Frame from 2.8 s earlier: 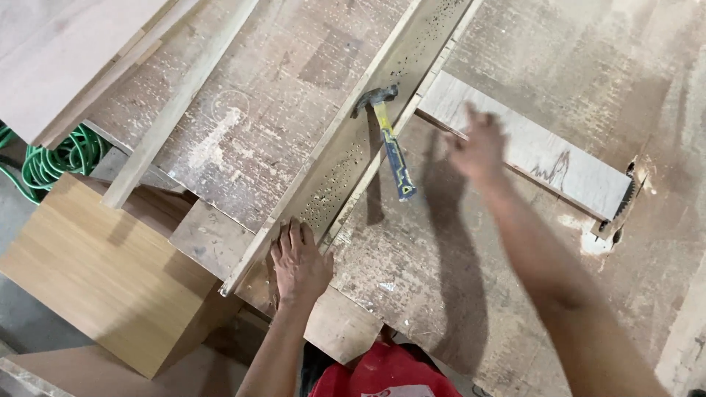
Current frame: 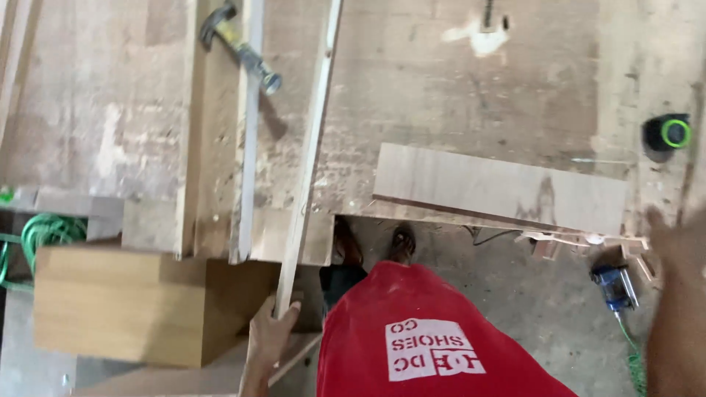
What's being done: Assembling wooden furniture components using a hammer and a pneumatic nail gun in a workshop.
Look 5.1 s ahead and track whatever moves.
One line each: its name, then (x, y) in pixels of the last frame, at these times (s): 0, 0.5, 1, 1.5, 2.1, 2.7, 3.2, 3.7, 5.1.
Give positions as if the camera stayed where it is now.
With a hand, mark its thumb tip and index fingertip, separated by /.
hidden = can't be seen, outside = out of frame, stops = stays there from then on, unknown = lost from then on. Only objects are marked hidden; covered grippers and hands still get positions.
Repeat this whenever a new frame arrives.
plain pinkish plywood board: hidden hidden hidden outside outside outside (693, 212) (685, 195) (685, 195)
long thin wooden strip: (310, 149) (250, 195) (255, 193) (268, 183) stops
left hand: (297, 302)/(274, 297) (256, 308)/(251, 315) (255, 309)/(249, 303) (289, 287)/(272, 273) (434, 266)/(431, 250) (585, 276)/(595, 268) (678, 294)/(700, 284) outside outside

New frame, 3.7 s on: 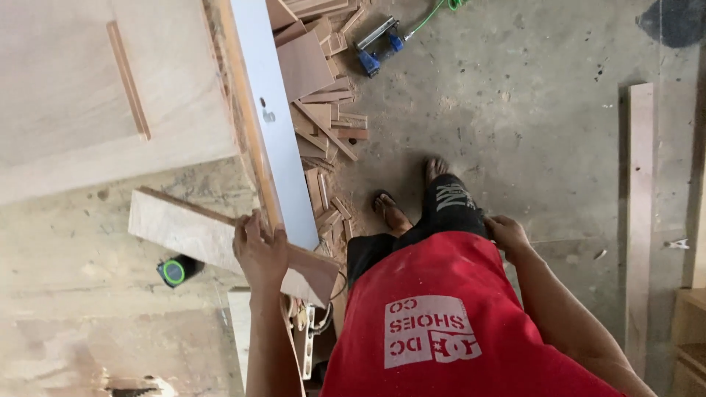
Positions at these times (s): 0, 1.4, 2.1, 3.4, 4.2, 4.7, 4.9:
pale plywood board with dark grain mark: (243, 351) (243, 351) (243, 351) (261, 361) outside outside outside
plain pinkish plywood board: (229, 245) (229, 245) (229, 245) (247, 207) (268, 388) outside outside
left hand: (280, 228)/(257, 213) (374, 180)/(352, 191) (468, 347)/(455, 338) outside outside outside outside
right hand: (483, 215)/(487, 217) (565, 89)/(561, 99) (535, 135)/(538, 138) (284, 188)/(284, 194) (236, 386)/(241, 366) outside outside

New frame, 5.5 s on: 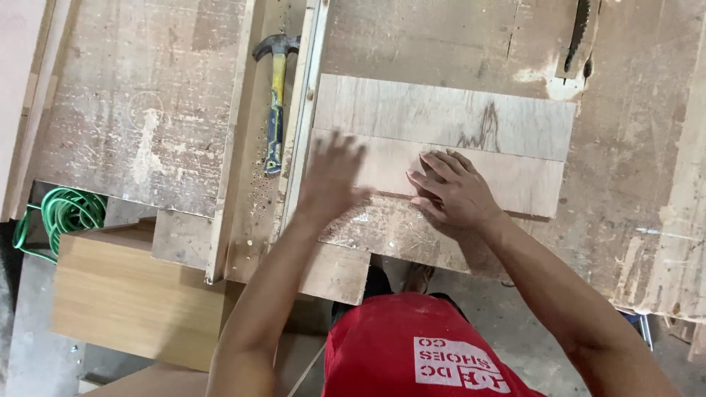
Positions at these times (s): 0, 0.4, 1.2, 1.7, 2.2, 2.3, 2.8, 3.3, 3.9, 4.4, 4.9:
plain pinkish plywood board: (436, 174) (439, 174) (426, 164) stops
left hand: (368, 186)/(360, 146) (388, 197)/(385, 137) (394, 194)/(377, 131) (388, 194)/(370, 131) (381, 188)/(365, 128) (380, 187)/(364, 127) (390, 191)/(367, 129) (387, 189)/(368, 127) (388, 189)/(369, 128) (384, 190)/(368, 131) (390, 198)/(376, 140)
right hand: (411, 201)/(412, 175) (402, 134)/(413, 105) (571, 324)/(564, 315) (602, 308)/(594, 322) (618, 318)/(591, 298) (619, 318)/(590, 302) (623, 325)/(594, 307) (622, 327)/(594, 308) (626, 329)/(591, 309) (621, 328)/(588, 305) (601, 328)/(569, 310)

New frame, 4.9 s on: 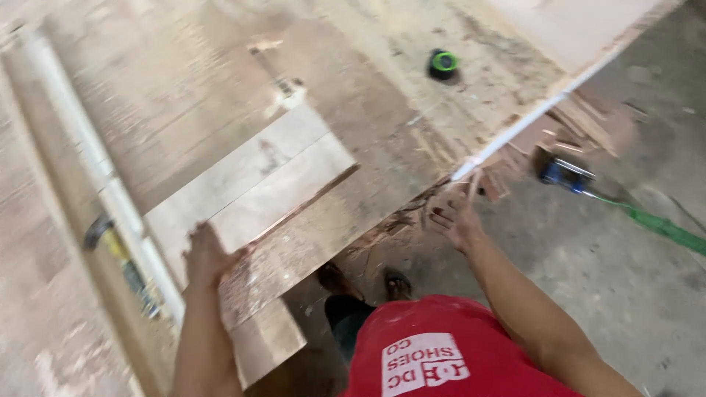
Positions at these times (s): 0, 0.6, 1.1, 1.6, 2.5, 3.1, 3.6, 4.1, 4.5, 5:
left hand: (248, 249)/(205, 224) (249, 252)/(207, 224) (249, 249)/(205, 224) (275, 265)/(244, 253) outside/(408, 392) outside (473, 395)/(464, 392) (506, 389)/(505, 393) (507, 385)/(509, 389) (508, 384)/(503, 387)
right hand: (461, 194)/(449, 204) (383, 264)/(380, 250) (410, 253)/(408, 215) (477, 269)/(480, 279) (472, 293)/(476, 289) (585, 331)/(588, 340) (618, 328)/(621, 337) (650, 314)/(643, 318) stops

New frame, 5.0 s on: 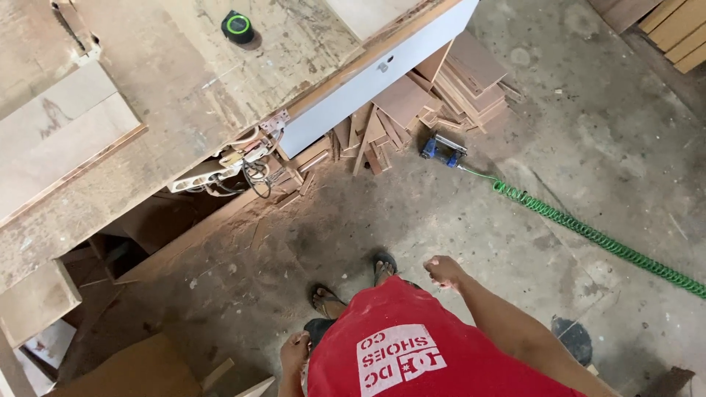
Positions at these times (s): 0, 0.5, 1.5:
left hand: (306, 332)/(309, 335) (305, 330)/(304, 331) (277, 266)/(281, 273)
right hand: (426, 262)/(427, 268) (428, 260)/(429, 268) (407, 210)/(411, 215)

